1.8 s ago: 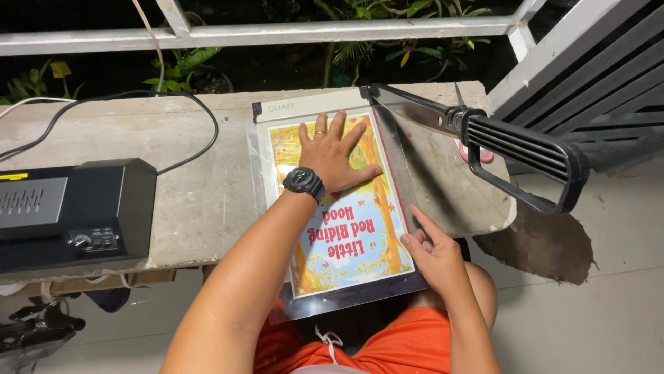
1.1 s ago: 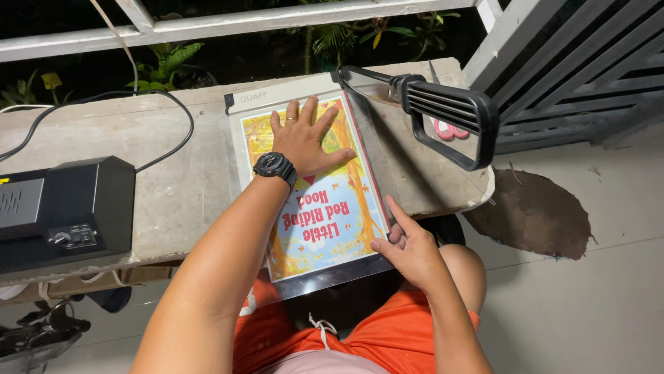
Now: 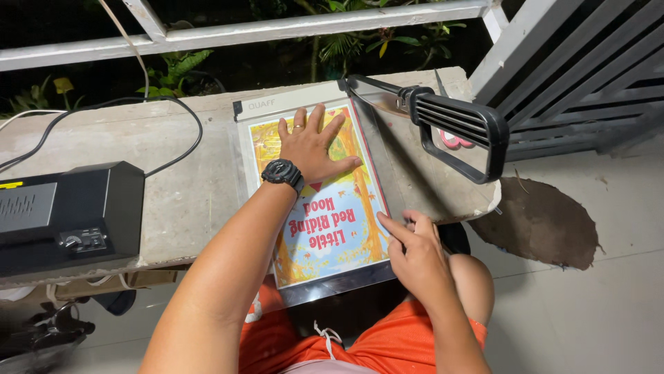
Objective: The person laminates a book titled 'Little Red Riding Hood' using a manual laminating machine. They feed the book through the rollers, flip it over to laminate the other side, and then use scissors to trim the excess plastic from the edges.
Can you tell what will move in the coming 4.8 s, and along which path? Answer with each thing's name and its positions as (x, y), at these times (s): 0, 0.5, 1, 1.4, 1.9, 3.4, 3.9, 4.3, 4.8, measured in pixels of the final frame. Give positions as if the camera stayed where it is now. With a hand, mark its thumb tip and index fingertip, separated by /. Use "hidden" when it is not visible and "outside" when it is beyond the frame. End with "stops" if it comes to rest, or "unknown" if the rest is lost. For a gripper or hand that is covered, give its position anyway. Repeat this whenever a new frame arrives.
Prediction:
left hand: (359, 161)/(342, 116) (359, 161)/(342, 117) (359, 162)/(342, 117) (359, 162)/(342, 117) (359, 161)/(342, 119) (362, 176)/(344, 111) (366, 177)/(343, 112) stops
right hand: (394, 241)/(379, 217) (382, 226)/(375, 201) (380, 225)/(379, 203) (380, 226)/(379, 203) (382, 226)/(379, 201) (394, 259)/(388, 242) (409, 239)/(382, 221) (409, 226)/(377, 202) (425, 262)/(389, 229)

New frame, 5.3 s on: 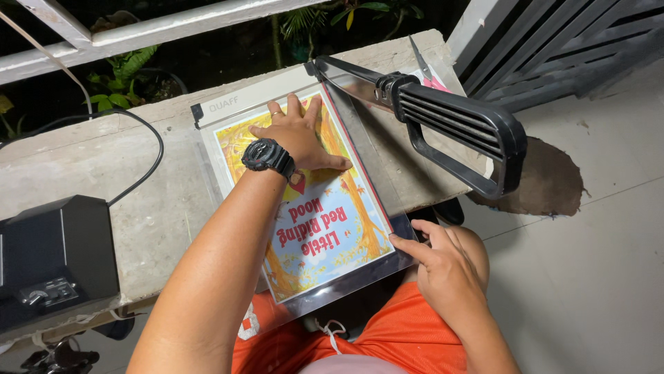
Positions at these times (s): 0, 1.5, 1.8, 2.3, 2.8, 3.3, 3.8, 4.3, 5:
left hand: (352, 168)/(318, 98) (356, 169)/(318, 99) (353, 167)/(321, 113) (352, 165)/(326, 126) (359, 181)/(327, 126) (362, 182)/(325, 128) (363, 190)/(325, 128) (367, 192)/(328, 123) (361, 186)/(327, 120)
right hand: (432, 261)/(395, 240) (386, 221)/(365, 201) (385, 221)/(364, 202) (386, 219)/(366, 202) (394, 240)/(374, 230) (387, 228)/(391, 204) (377, 226)/(379, 210) (372, 215)/(383, 212) (354, 197)/(354, 174)

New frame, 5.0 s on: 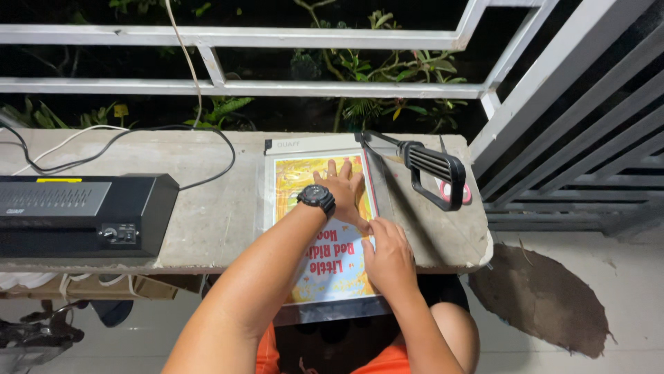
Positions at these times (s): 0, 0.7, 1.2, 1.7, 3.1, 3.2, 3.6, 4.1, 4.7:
paper cutter blade arm with black handle: (413, 157) (413, 157) (413, 157) (413, 157) (413, 157) (409, 156) (402, 221) (400, 237) (398, 247)
left hand: (373, 233)/(361, 177) (365, 232)/(360, 179) (367, 241)/(358, 179) (366, 208)/(364, 191) (369, 243)/(356, 170) stops
right hand: (365, 242)/(370, 224) (367, 241)/(374, 229) (381, 240)/(375, 236) (375, 234)/(373, 235) (482, 173)/(468, 124) (472, 182)/(428, 133) (416, 260)/(410, 235) (400, 283)/(415, 245) (400, 290)/(415, 254)

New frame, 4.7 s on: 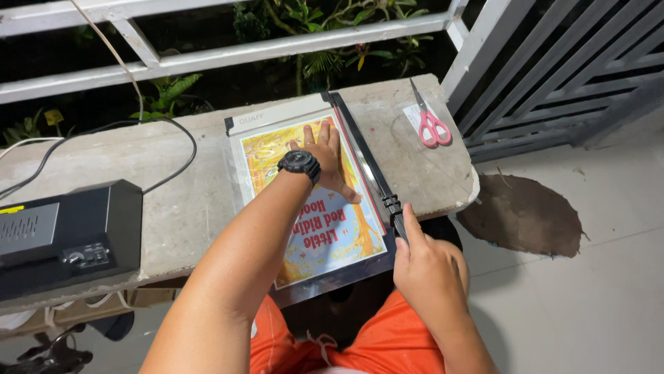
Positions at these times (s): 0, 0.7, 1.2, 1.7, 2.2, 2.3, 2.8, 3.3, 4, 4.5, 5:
paper cutter blade arm with black handle: (389, 202) (387, 209) (388, 212) (388, 213) (389, 212) (389, 212) (390, 213) (389, 213) (395, 211) (401, 206) (402, 152)
left hand: (358, 205)/(335, 128) (358, 206)/(335, 128) (360, 206)/(336, 127) (359, 206)/(342, 132) (363, 181)/(338, 133) (361, 181)/(337, 134) (359, 179)/(338, 132) (362, 192)/(339, 133) (362, 200)/(339, 131) stops
right hand: (401, 244)/(409, 206) (396, 252)/(407, 215) (398, 254)/(407, 217) (398, 254)/(408, 217) (399, 252)/(405, 216) (398, 252)/(405, 217) (400, 254)/(407, 218) (400, 253)/(405, 217) (405, 253)/(408, 216) (406, 249)/(412, 211) (426, 184)/(435, 141)

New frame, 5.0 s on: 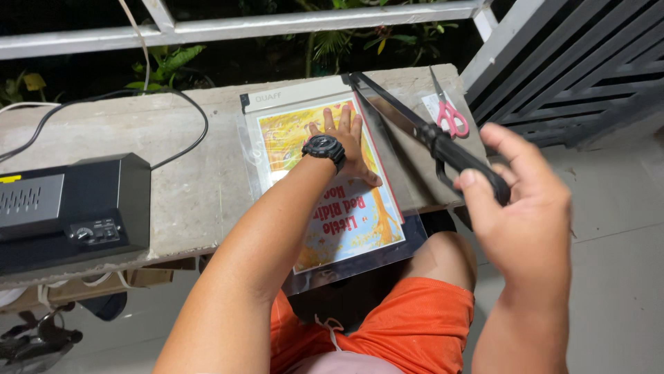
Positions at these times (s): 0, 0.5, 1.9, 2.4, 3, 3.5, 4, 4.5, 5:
laminated Little Red Riding Hood sheet: (328, 183) (327, 183) (340, 184) (309, 187) (338, 204) (330, 191) stops
paper cutter blade arm with black handle: (436, 140) (438, 22) (438, 16) stops
left hand: (379, 187)/(359, 115) (378, 186)/(358, 114) (390, 291)/(368, 199) (339, 246)/(345, 241) (315, 98)/(313, 64) (367, 156)/(351, 128) (368, 151)/(349, 119) stops
right hand: (470, 174)/(483, 130) outside (415, 189)/(410, 176) (414, 182)/(401, 165) (401, 195)/(400, 179) (393, 181)/(397, 168) stops

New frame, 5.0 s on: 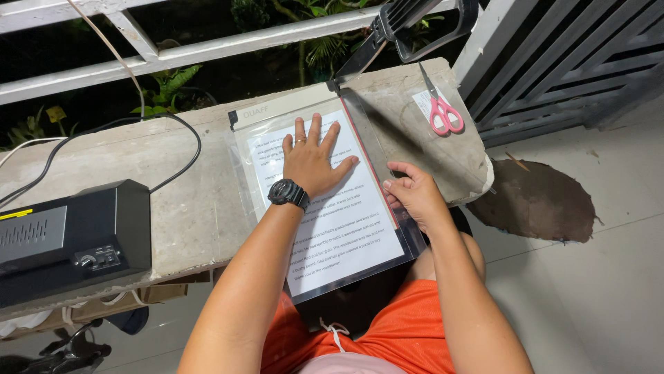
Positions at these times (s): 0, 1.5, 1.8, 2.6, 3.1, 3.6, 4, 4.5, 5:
left hand: (355, 158)/(336, 125) (354, 157)/(336, 125) (354, 149)/(336, 121) (353, 130)/(342, 110) stops
right hand: (384, 184)/(389, 166) (380, 185)/(386, 166) (380, 185)/(387, 165) (384, 187)/(387, 162) (387, 197)/(389, 166) (384, 189)/(387, 164) (382, 187)/(385, 165) (383, 185)/(384, 159) (372, 171)/(364, 151)

